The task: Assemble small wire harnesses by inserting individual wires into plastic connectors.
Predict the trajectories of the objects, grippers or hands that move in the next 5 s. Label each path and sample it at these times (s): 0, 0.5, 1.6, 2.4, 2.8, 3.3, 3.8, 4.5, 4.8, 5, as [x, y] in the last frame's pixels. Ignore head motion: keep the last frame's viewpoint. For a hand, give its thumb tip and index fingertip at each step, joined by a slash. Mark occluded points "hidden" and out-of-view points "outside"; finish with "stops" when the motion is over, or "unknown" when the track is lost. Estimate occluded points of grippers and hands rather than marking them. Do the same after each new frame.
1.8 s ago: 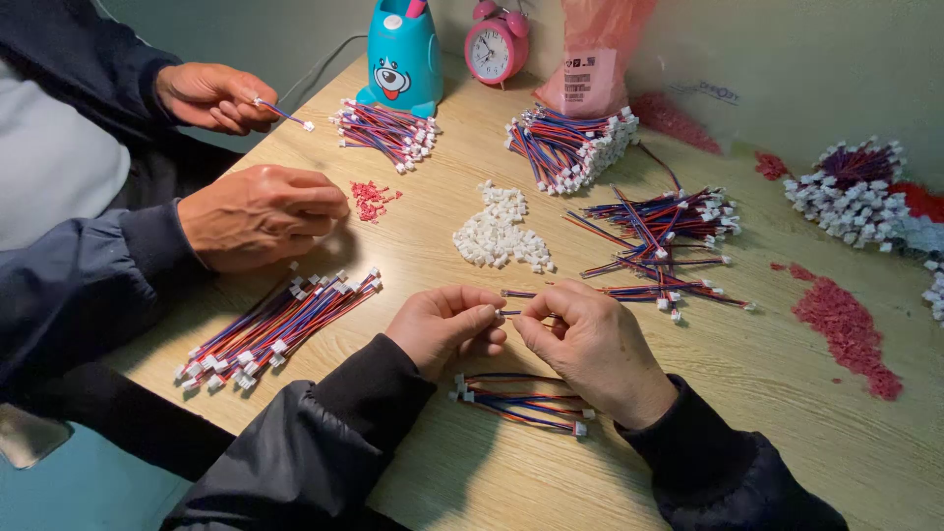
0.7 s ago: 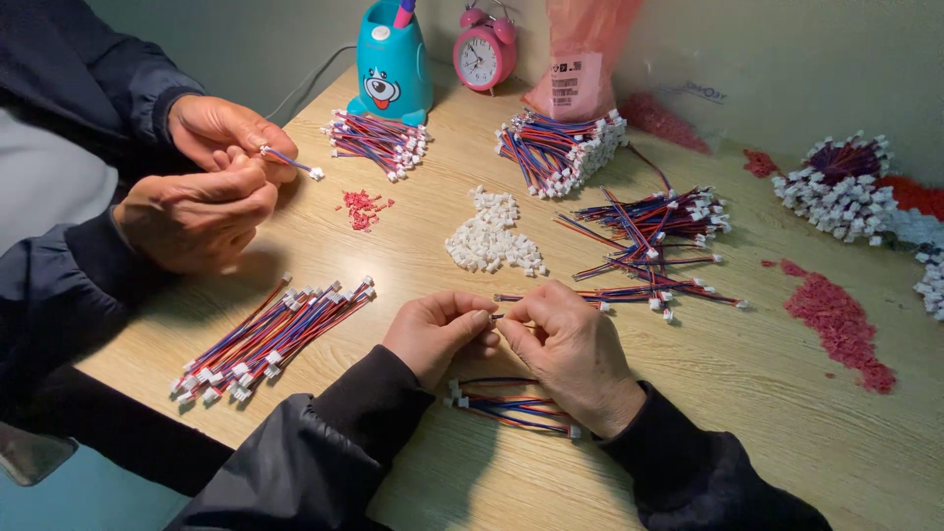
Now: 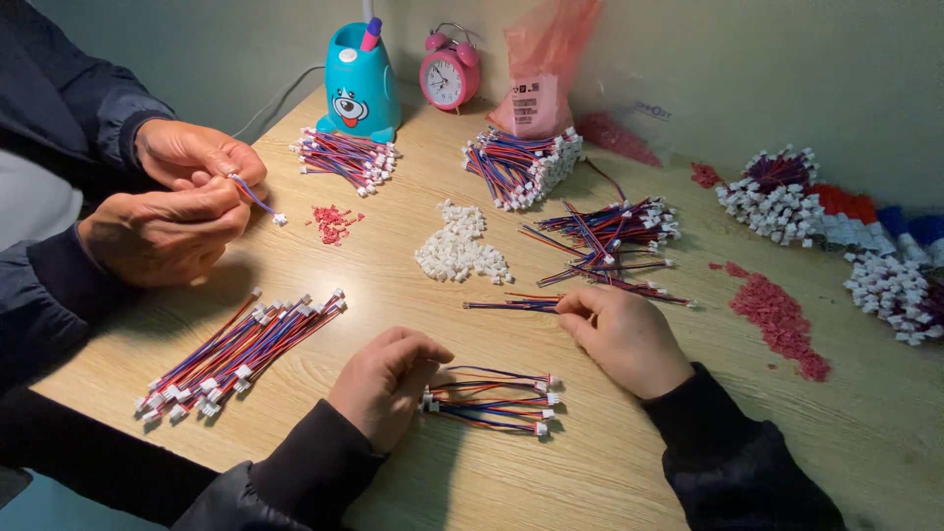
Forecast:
three-wire harness with white connectors: [515, 305] [526, 310] [521, 327] [490, 319] [491, 314] [489, 310] [490, 316] [503, 317] [498, 321] [505, 314]
left hand: [434, 360]/[448, 361] [476, 312]/[471, 307] [471, 327]/[477, 328] [470, 312]/[473, 305] [476, 322]/[473, 315] [469, 312]/[466, 313] [465, 310]/[466, 313] [459, 286]/[455, 285] [458, 304]/[453, 306] [458, 309]/[460, 298]
right hand: [565, 319]/[559, 319] [571, 324]/[580, 310] [566, 338]/[560, 325] [502, 319]/[501, 328] [508, 316]/[504, 322] [498, 309]/[489, 305] [495, 315]/[497, 324] [505, 315]/[505, 322] [499, 321]/[501, 327] [509, 312]/[509, 316]

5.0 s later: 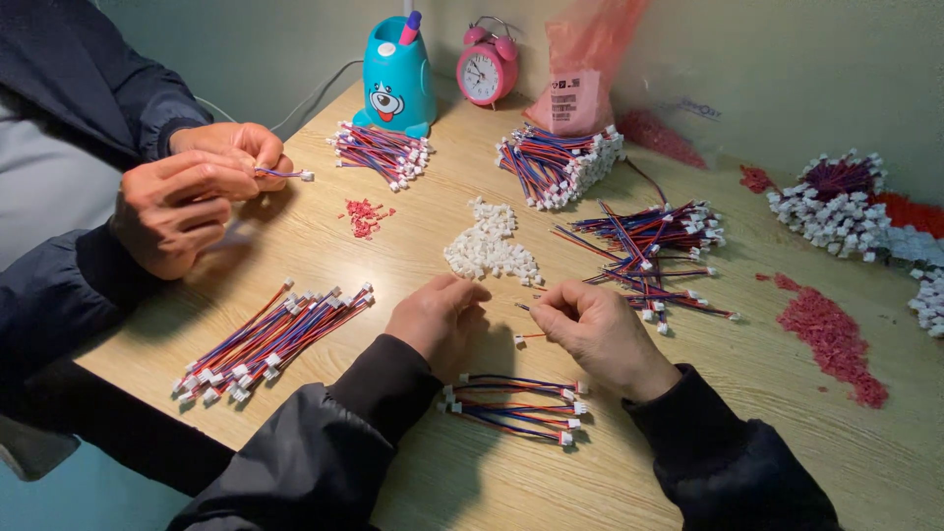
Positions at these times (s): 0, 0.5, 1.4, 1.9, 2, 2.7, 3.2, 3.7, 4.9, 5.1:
three-wire harness with white connectors: [531, 319] [533, 331] [515, 327] [512, 320] [513, 320] [514, 329] [511, 321] [512, 315] stops
left hand: [483, 311]/[485, 300] [505, 335]/[504, 327] [485, 311]/[493, 301] [485, 312]/[494, 301] [486, 313]/[495, 301] [497, 320]/[503, 309] [492, 318]/[500, 307] stops
right hand: [535, 316]/[535, 321] [531, 327]/[531, 330] [515, 332]/[520, 336] [513, 325]/[516, 328] [515, 324]/[518, 327] [513, 323]/[519, 330] [514, 309]/[503, 316] [509, 324]/[514, 327] [506, 316]/[513, 321] [505, 316]/[513, 322]

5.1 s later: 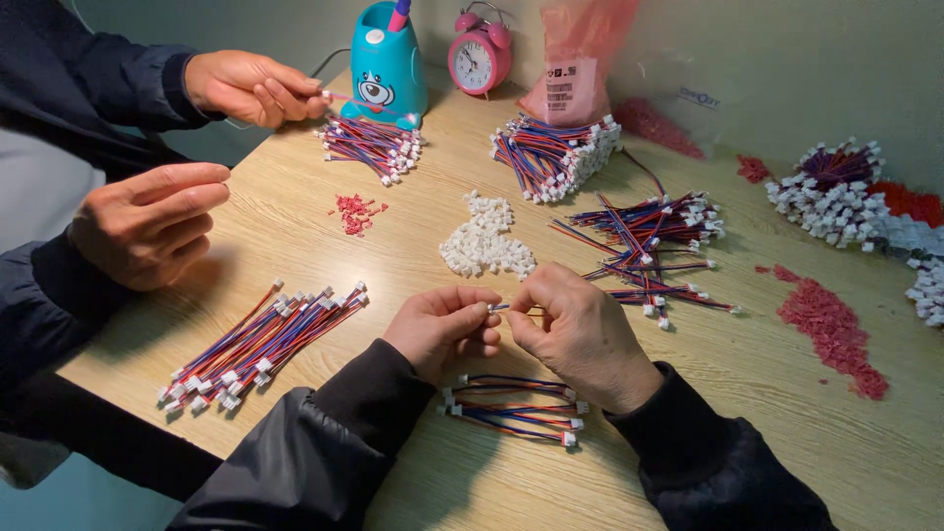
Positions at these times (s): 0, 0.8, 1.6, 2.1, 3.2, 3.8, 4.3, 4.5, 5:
small bunch of wire harnesses: [512, 414] [512, 414] [509, 381] [423, 361] hidden hidden hidden hidden hidden
three-wire harness with white connectors: hidden hidden hidden hidden hidden [676, 235] [565, 338] [568, 324] [527, 325]
left hand: [489, 308]/[496, 299] [489, 309]/[497, 299] [447, 400]/[453, 372] [448, 396]/[413, 350] [554, 328]/[559, 311] [557, 307]/[569, 288] [544, 338]/[542, 331] [520, 324]/[523, 326] [513, 326]/[513, 326]
right hand: [508, 314]/[516, 319] [508, 314]/[505, 315] [513, 404]/[518, 393] [558, 351]/[545, 331] [660, 280]/[675, 272] [700, 271]/[699, 265] [588, 339]/[580, 333] [614, 325]/[605, 313] [530, 326]/[530, 331]

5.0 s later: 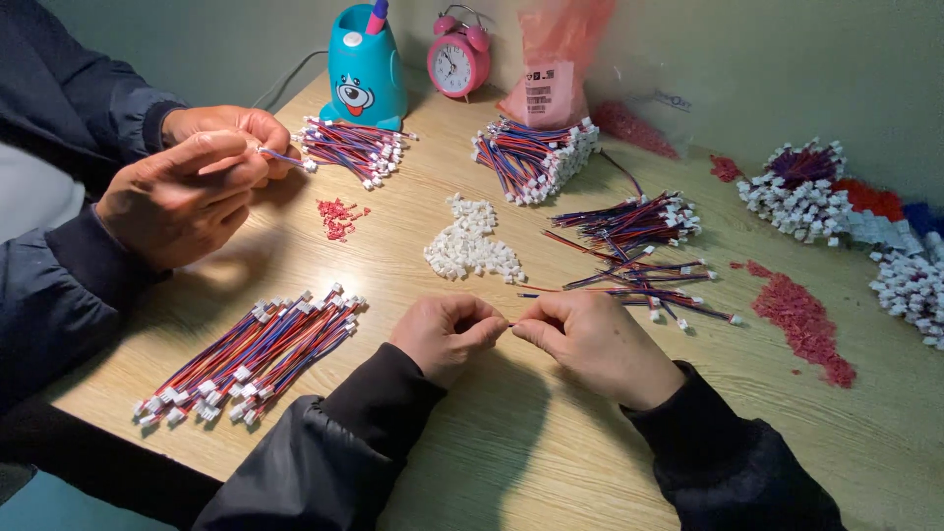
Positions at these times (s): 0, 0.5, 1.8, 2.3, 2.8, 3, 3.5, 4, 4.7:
three-wire harness with white connectors: [513, 324] [516, 312] [554, 307] [561, 302] [558, 314] [542, 325] [514, 318] stops
left hand: [500, 326]/[500, 325] [501, 313]/[496, 309] [500, 272]/[501, 263] [524, 278]/[519, 271] [478, 281]/[471, 273] [483, 301]/[480, 293] [488, 314]/[491, 301] [490, 312]/[491, 303] [501, 314]/[499, 311]
right hand: [517, 325]/[516, 330] [533, 320]/[530, 325] [564, 311]/[563, 314] [563, 311]/[560, 314] [568, 317]/[564, 317] [552, 321]/[548, 322] [521, 316]/[520, 318] [519, 314]/[519, 320] [512, 315]/[509, 317]

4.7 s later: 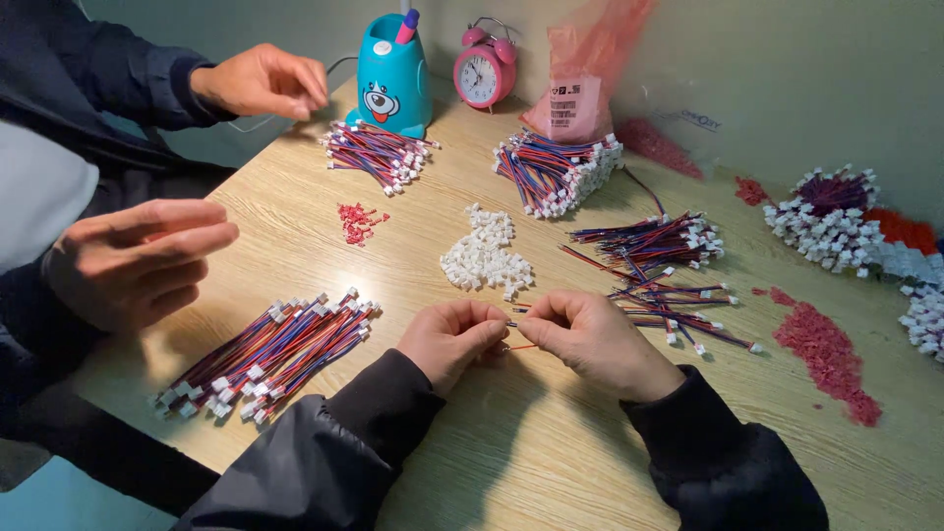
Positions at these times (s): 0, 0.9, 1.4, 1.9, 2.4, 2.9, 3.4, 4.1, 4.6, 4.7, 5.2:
left hand: [514, 327]/[512, 324] [498, 321]/[501, 312] [499, 321]/[502, 316] [503, 324]/[506, 315] [505, 325]/[508, 315] [495, 309]/[502, 307] [503, 314]/[504, 315] [497, 311]/[501, 317] [500, 313]/[503, 318] stops

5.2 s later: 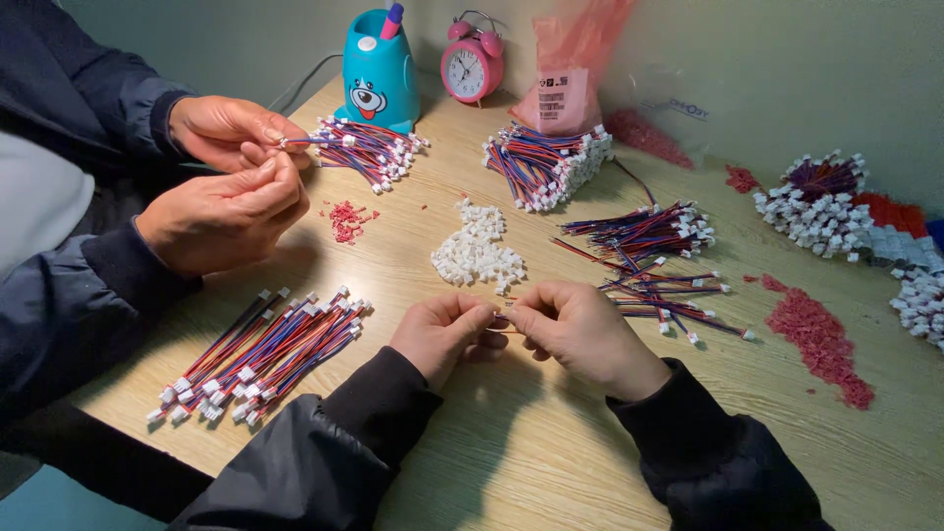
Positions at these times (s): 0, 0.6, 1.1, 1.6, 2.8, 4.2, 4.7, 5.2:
three-wire harness with white connectors: [506, 323] [498, 320] [495, 320] [497, 320] [502, 324] [497, 306] stops
left hand: [495, 310]/[497, 311] [486, 305]/[491, 309] [479, 298]/[489, 307] [480, 299]/[492, 308] [490, 306]/[495, 314] [480, 292]/[484, 298] [481, 294]/[480, 289] [486, 299]/[483, 290]

